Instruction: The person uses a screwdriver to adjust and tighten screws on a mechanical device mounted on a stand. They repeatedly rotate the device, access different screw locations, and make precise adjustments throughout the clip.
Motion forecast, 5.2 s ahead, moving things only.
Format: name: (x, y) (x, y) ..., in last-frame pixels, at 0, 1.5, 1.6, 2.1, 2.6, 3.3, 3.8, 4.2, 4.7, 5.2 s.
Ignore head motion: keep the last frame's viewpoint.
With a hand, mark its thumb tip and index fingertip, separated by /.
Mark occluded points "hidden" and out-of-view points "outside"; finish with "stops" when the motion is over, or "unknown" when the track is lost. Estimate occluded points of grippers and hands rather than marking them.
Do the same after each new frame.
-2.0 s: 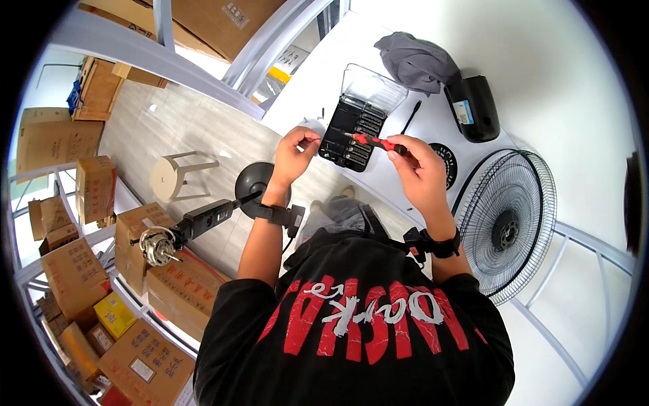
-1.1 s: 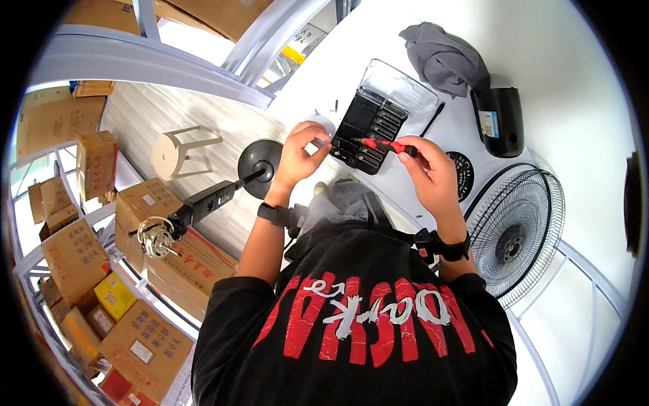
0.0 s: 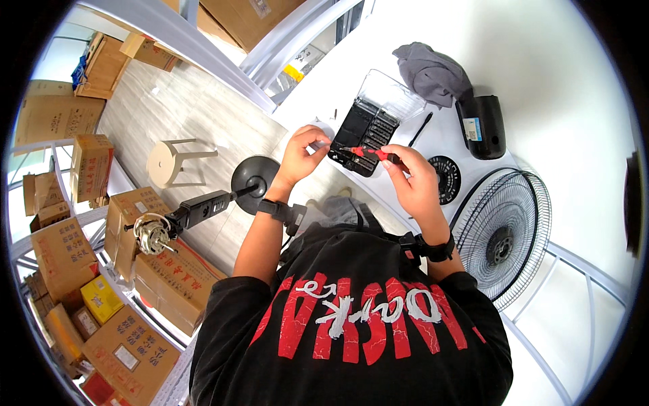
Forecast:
red and black screwdriver: (373, 154) (208, 321) (201, 326) (166, 294) (159, 258) (148, 297) (150, 294) (147, 283) (135, 280) (133, 275)
small black fan capacitor: hidden hidden hidden hidden (174, 227) (168, 239) (163, 227) (158, 221) (154, 224) (153, 228)
left hand: (326, 149)/(328, 142) (210, 311)/(206, 308) (203, 319)/(200, 317) (166, 306)/(151, 300) (164, 231)/(174, 224) (162, 240)/(165, 233) (160, 231)/(157, 219) (159, 227)/(153, 215) (154, 226)/(149, 219) (152, 231)/(149, 224)
right hand: (386, 162)/(386, 147) (216, 322)/(208, 317) (204, 327)/(198, 321) (168, 294)/(164, 289) (164, 263)/(160, 257) (151, 312)/(153, 310) (154, 306)/(155, 305) (149, 290)/(152, 290) (135, 286)/(139, 287) (132, 280)/(137, 283)

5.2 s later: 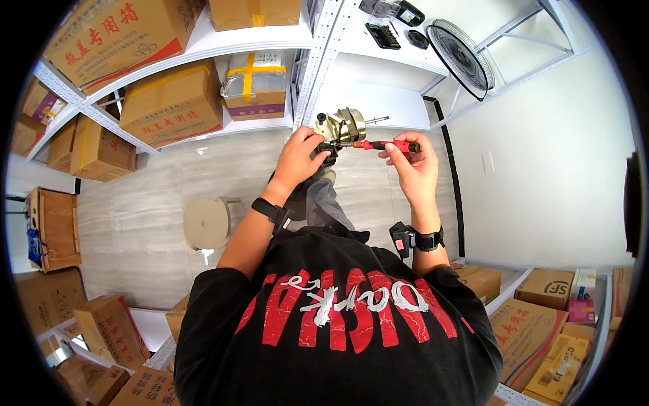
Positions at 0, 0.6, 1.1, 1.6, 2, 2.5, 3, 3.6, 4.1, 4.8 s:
red and black screwdriver: (381, 145) (366, 138) (365, 138) (360, 135) (355, 134) (347, 130) (341, 127) (341, 129) (336, 134) (342, 133)
right hand: (387, 146)/(395, 139) (367, 138)/(375, 131) (365, 138)/(375, 132) (361, 134)/(370, 128) (354, 132)/(364, 125) (344, 132)/(355, 123) (339, 131)/(344, 121) (342, 134)/(346, 123) (338, 138)/(343, 129) (345, 138)/(347, 126)

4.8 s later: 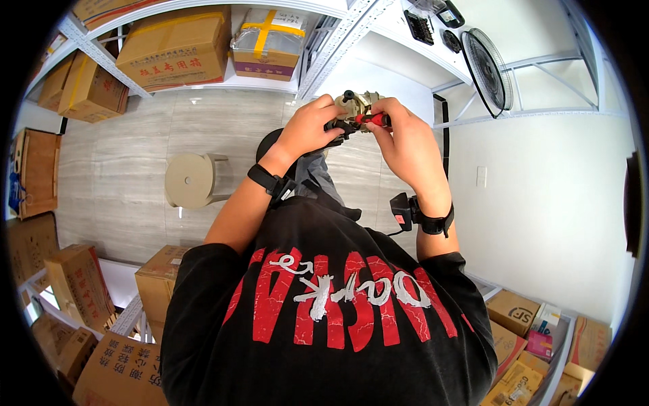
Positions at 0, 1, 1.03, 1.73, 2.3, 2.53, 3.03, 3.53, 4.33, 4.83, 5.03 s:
red and black screwdriver: (371, 120) (384, 125) (384, 125) (371, 120) (369, 113) (367, 113) (364, 105) (374, 108) stops
right hand: (372, 126)/(379, 114) (390, 129)/(398, 118) (389, 129)/(398, 118) (375, 127)/(380, 112) (370, 117)/(381, 108) (364, 115)/(378, 108) (360, 101)/(372, 93) (371, 108)/(384, 100) (365, 108)/(381, 104) (363, 114)/(370, 104) (367, 108)/(378, 96)

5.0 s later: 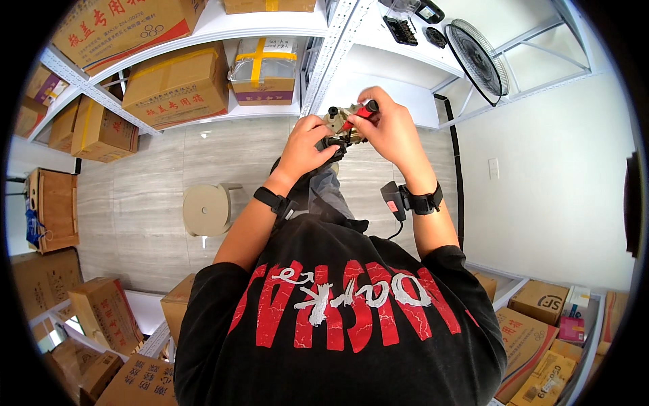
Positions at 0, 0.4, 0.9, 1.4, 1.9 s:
right hand: (351, 120)/(359, 108) (345, 126)/(351, 107) (342, 122)/(355, 113) (346, 121)/(365, 116) (346, 126)/(343, 115)

